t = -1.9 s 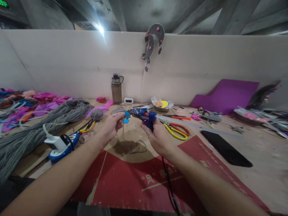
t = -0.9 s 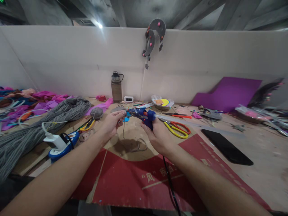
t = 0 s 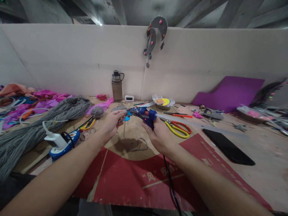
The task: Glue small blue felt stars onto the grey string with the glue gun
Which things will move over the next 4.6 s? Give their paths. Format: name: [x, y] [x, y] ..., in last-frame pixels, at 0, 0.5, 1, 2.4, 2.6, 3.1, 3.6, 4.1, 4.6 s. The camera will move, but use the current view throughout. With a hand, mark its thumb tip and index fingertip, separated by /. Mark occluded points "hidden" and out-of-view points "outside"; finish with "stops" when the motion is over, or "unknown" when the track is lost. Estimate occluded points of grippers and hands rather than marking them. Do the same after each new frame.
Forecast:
blue hot glue gun: [146, 114] [146, 114] [146, 114] [151, 118] [153, 121] [152, 124] stops
small blue felt star: [129, 113] [129, 113] [129, 113] [129, 112] [129, 112] [136, 118] [139, 120] stops
length of grey string: [133, 142] [133, 142] [133, 143] [130, 144] [130, 144] [135, 141] [143, 140] stops
left hand: [128, 111]/[126, 114] [128, 111]/[126, 114] [128, 111]/[126, 114] [128, 111]/[125, 112] [128, 112]/[126, 113] [134, 118]/[135, 118] [140, 119]/[138, 119] [141, 120]/[139, 121] [141, 121]/[139, 122]
right hand: [144, 122]/[143, 115] [144, 122]/[143, 115] [144, 122]/[143, 115] [148, 121]/[150, 124] [152, 123]/[156, 128] [136, 124]/[142, 119] [139, 122]/[141, 121] [142, 120]/[142, 123] [142, 120]/[142, 123]

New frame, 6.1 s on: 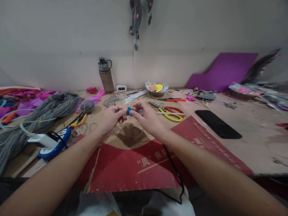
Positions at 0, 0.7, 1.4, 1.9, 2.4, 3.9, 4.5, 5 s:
blue hot glue gun: [139, 113] [139, 113] [139, 113] [139, 113] [141, 112] hidden [132, 103] [132, 103]
small blue felt star: [129, 111] [133, 111] [125, 109] [116, 99] [106, 94] [114, 100] stops
length of grey string: [133, 132] [134, 135] [130, 135] [125, 134] [119, 133] [125, 135] stops
left hand: [129, 109]/[127, 114] [129, 109]/[131, 113] [123, 109]/[122, 111] [114, 102]/[113, 103] [105, 97]/[105, 100] [113, 102]/[112, 105] [116, 103]/[114, 106] [115, 102]/[114, 106]
right hand: [130, 112]/[133, 108] [134, 111]/[134, 113] [131, 117]/[132, 112] [143, 105]/[147, 112] [147, 118]/[148, 118] unknown

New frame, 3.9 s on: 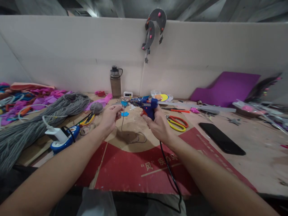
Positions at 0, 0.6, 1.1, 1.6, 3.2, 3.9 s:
blue hot glue gun: hidden [144, 107] [144, 108] [144, 108] hidden [144, 118]
small blue felt star: [124, 104] [125, 105] [125, 105] [125, 105] [123, 103] [132, 108]
left hand: [123, 106]/[122, 108] [126, 107]/[124, 110] [125, 106]/[123, 110] [126, 107]/[124, 110] [123, 105]/[121, 109] [129, 110]/[128, 111]

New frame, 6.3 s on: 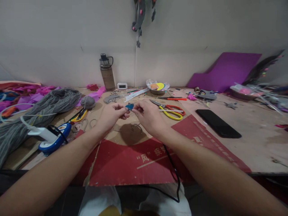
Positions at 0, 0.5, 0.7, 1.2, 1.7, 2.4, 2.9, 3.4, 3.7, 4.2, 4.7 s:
blue hot glue gun: [137, 110] [137, 110] [137, 110] [137, 110] [137, 110] [137, 110] [143, 111] [144, 94] [139, 94] [135, 99] [134, 99]
small blue felt star: [130, 107] [131, 104] [131, 104] [133, 105] [131, 109] [121, 99] [108, 93] [105, 92] [109, 94] [111, 94] [111, 95]
length of grey string: [131, 129] [132, 129] [131, 129] [133, 128] [132, 130] [127, 127] [123, 131] [121, 129] [124, 131] stops
left hand: [130, 108]/[128, 110] [131, 107]/[128, 109] [131, 107]/[128, 109] [132, 109]/[132, 111] [132, 113]/[129, 115] [123, 103]/[121, 107] [112, 96]/[110, 100] [110, 95]/[107, 100] [112, 97]/[110, 102] [114, 98]/[112, 102] [115, 98]/[112, 102]
right hand: [134, 109]/[134, 111] [133, 107]/[137, 110] [133, 106]/[138, 107] [134, 107]/[139, 111] [134, 111]/[137, 115] [130, 112]/[132, 121] [145, 117]/[149, 113] [141, 104]/[141, 99] [134, 107]/[133, 103] [133, 110]/[132, 104] [133, 110]/[132, 105]

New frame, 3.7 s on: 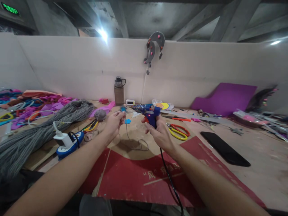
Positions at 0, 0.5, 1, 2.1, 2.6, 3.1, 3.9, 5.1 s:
blue hot glue gun: [150, 112] [146, 116] [145, 116] [145, 116] [151, 115] [148, 126] hidden hidden
small blue felt star: [123, 109] [125, 110] [125, 110] [125, 110] [123, 110] [127, 111] [137, 116] [138, 126]
length of grey string: [133, 144] [132, 143] [133, 144] [132, 143] [132, 143] [131, 144] [142, 142] [141, 142]
left hand: [126, 112]/[124, 116] [128, 113]/[125, 116] [128, 113]/[125, 116] [128, 114]/[125, 117] [127, 113]/[123, 116] [129, 115]/[127, 117] [138, 119]/[137, 120] [139, 129]/[139, 127]
right hand: [146, 123]/[144, 119] [144, 125]/[143, 120] [144, 126]/[143, 121] [144, 126]/[143, 121] [147, 123]/[146, 120] [149, 123]/[152, 126] [141, 120]/[141, 121] [141, 128]/[141, 130]

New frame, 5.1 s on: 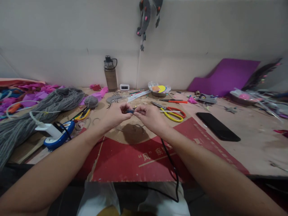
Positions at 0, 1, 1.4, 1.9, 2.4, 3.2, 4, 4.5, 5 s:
blue hot glue gun: hidden hidden hidden [148, 109] [144, 112] [141, 95] [138, 98] [138, 99] [145, 97]
small blue felt star: [131, 112] [134, 113] [133, 113] [126, 104] [119, 99] stops
length of grey string: [134, 128] [135, 129] [133, 130] [125, 126] [126, 129] stops
left hand: [131, 114]/[132, 112] [134, 115]/[136, 112] [130, 113]/[131, 115] [126, 101]/[125, 103] [118, 97]/[117, 98] [116, 96]/[112, 100] [118, 97]/[117, 100] [119, 97]/[118, 100] [117, 97]/[115, 100]
right hand: [134, 113]/[134, 115] [138, 113]/[137, 115] [135, 113]/[134, 112] [130, 115]/[131, 122] [147, 118]/[148, 117] [139, 107]/[138, 99] [138, 108]/[137, 103] [138, 108]/[137, 101] [141, 106]/[142, 101]

